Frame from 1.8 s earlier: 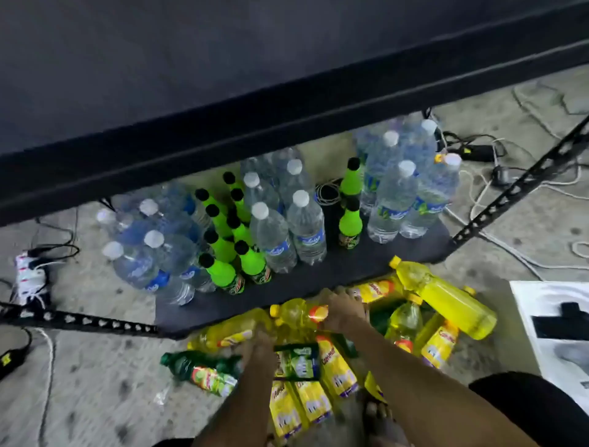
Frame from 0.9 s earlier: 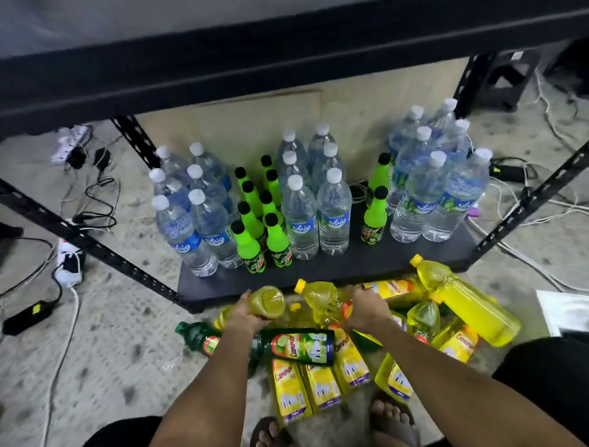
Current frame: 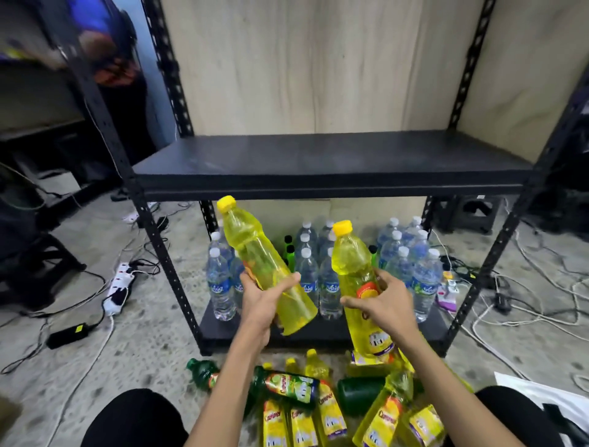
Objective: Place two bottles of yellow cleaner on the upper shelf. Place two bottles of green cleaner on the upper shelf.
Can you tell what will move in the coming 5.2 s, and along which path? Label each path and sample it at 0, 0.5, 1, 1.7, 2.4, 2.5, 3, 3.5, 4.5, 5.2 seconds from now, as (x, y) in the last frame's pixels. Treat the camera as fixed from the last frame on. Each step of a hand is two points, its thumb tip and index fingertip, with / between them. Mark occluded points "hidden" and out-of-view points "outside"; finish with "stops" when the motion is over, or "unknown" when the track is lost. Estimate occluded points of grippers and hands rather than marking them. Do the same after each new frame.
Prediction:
yellow cleaner bottle: (269, 267) (320, 152) (429, 59) (425, 89) (430, 83) stops
yellow cleaner bottle: (363, 293) (419, 222) (479, 76) (475, 91) (480, 76) stops
green cleaner bottle: (208, 377) (208, 377) (208, 377) (208, 377) (208, 377) (208, 377) (208, 377) (219, 384) (224, 344) (405, 65)
green cleaner bottle: (283, 385) hidden hidden hidden hidden hidden (278, 385) (289, 396) (312, 324) (463, 90)
left hand: (300, 275)/(265, 264) (362, 177)/(308, 149) (457, 69)/(411, 53) (443, 101)/(411, 79) (392, 148)/(390, 126) (351, 182)/(351, 158) (231, 389)/(223, 389) (221, 365)/(198, 390) (239, 345)/(217, 326) (421, 55)/(395, 23)
right hand: (339, 300)/(371, 267) (399, 225)/(426, 194) (461, 60)/(496, 56) (453, 87)/(482, 79) (410, 139)/(430, 116) (374, 196)/(388, 177) (274, 376)/(286, 360) (262, 402)/(268, 363) (284, 325)/(298, 307) (461, 89)/(471, 59)

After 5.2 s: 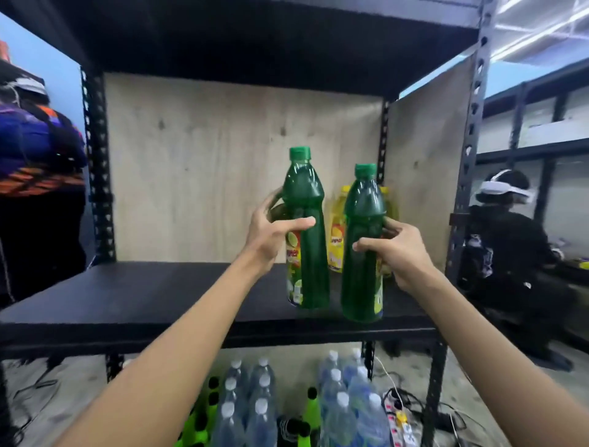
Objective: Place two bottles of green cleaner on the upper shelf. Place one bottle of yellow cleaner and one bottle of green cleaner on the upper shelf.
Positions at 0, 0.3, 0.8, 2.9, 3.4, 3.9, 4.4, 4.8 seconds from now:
green cleaner bottle: (305, 230) (330, 231) (332, 238) hidden hidden hidden hidden (346, 219)
green cleaner bottle: (363, 245) (366, 239) (366, 242) hidden hidden hidden hidden (368, 232)
yellow cleaner bottle: hidden hidden hidden outside outside outside outside (232, 403)
green cleaner bottle: hidden hidden hidden hidden hidden outside outside (344, 420)
left hand: (314, 227)/(296, 197) (339, 227)/(327, 199) (337, 236)/(333, 208) outside outside outside outside outside/(207, 364)
right hand: (354, 253)/(358, 230) (358, 240)/(361, 224) (359, 240)/(371, 223) unknown

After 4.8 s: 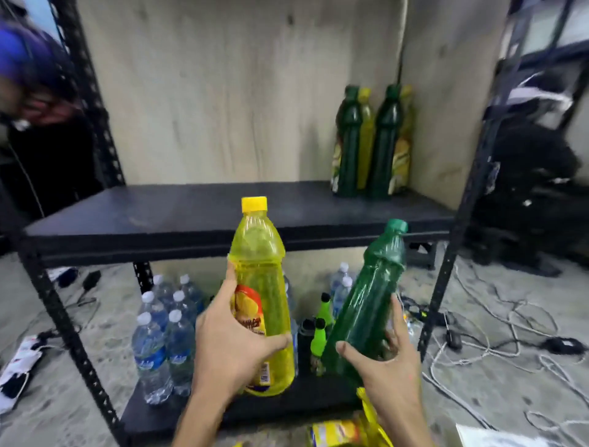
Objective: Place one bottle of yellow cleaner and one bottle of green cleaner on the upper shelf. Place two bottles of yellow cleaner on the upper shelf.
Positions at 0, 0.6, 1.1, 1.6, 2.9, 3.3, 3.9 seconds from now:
yellow cleaner bottle: (261, 297) (357, 153) (359, 160) (358, 157) hidden hidden hidden
green cleaner bottle: (367, 302) (428, 143) (412, 154) (411, 157) hidden hidden hidden
yellow cleaner bottle: hidden hidden hidden hidden outside outside (283, 440)
left hand: (293, 344)/(240, 259) (394, 165)/(349, 116) (393, 174)/(356, 128) (379, 196)/(354, 146) outside outside outside
right hand: (336, 348)/(390, 292) (408, 165)/(461, 120) (404, 178)/(440, 137) (407, 198)/(441, 157) outside outside (262, 438)/(278, 429)

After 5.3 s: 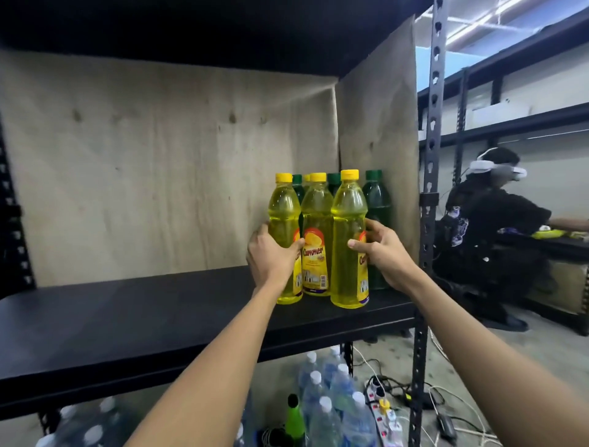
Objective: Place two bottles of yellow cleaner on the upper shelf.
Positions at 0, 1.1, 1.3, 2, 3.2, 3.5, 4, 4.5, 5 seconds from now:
yellow cleaner bottle: (285, 240) (273, 239) stops
yellow cleaner bottle: outside outside outside outside (253, 354) (229, 233) (263, 226) stops
yellow cleaner bottle: hidden outside outside outside (377, 321) (330, 235) (306, 243) (306, 243) (301, 251)
left hand: (305, 235)/(271, 224) outside outside outside (269, 420)/(248, 348) (251, 253)/(218, 233) (272, 232)/(264, 231) (275, 255)/(265, 238) (247, 380)/(244, 366)
right hand: (347, 243)/(355, 222) outside outside outside (349, 346)/(369, 318) (300, 229)/(332, 222) (285, 232)/(322, 236) (285, 236)/(326, 222) (333, 429)/(344, 408)

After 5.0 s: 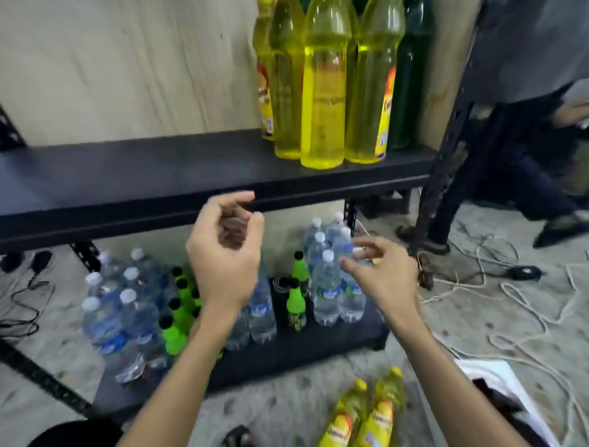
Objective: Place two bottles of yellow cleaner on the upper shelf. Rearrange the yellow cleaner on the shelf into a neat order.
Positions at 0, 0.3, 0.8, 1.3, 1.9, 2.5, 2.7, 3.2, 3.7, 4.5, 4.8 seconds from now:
yellow cleaner bottle: (344, 419) (344, 419) (337, 428) (337, 424) (307, 326) (196, 49) (217, 53) (236, 74) stops
yellow cleaner bottle: (382, 413) (382, 413) (383, 424) (379, 421) (381, 315) (318, 64) (272, 36) (253, 70) (252, 69) (223, 60) (68, 15)
left hand: (258, 213)/(255, 199) (328, 391)/(323, 373) (356, 446)/(333, 409) (339, 430)/(331, 408) (324, 349)/(305, 300) (228, 75)/(174, 18) (243, 67)/(203, 32) (254, 77)/(227, 61) (234, 90)/(216, 70) (241, 141)/(231, 107) (153, 117)/(86, 59)
right hand: (339, 262)/(350, 248) (355, 385)/(371, 381) (369, 404)/(387, 413) (372, 402)/(391, 414) (368, 312)/(381, 304) (298, 69)/(328, 59) (243, 23)/(312, 11) (238, 61)/(283, 57) (226, 53)/(290, 3) outside outside

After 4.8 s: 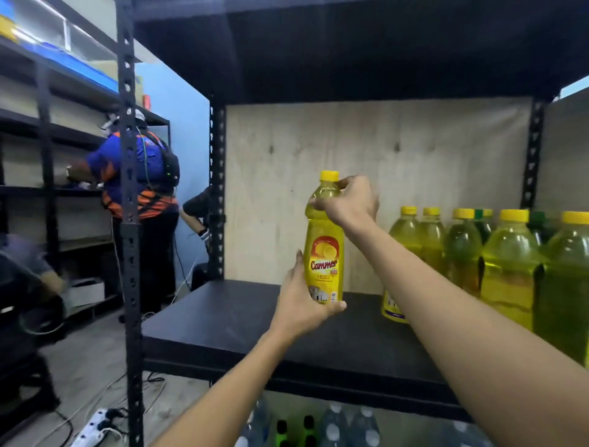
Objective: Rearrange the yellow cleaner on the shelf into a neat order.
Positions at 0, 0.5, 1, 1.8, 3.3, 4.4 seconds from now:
yellow cleaner bottle: (401, 265) (401, 265) (401, 265) (401, 265) (262, 249) (233, 253)
yellow cleaner bottle: (325, 241) (254, 244) stops
left hand: (345, 300)/(309, 252) (267, 280)/(239, 248) (263, 279)/(236, 253) (368, 305)/(358, 287) (278, 294)/(252, 279) (285, 303)/(252, 264)
right hand: (309, 196)/(333, 191) (241, 215)/(260, 207) (238, 218)/(258, 210) (378, 223)/(385, 206) (245, 224)/(269, 210) (265, 260)/(293, 218)

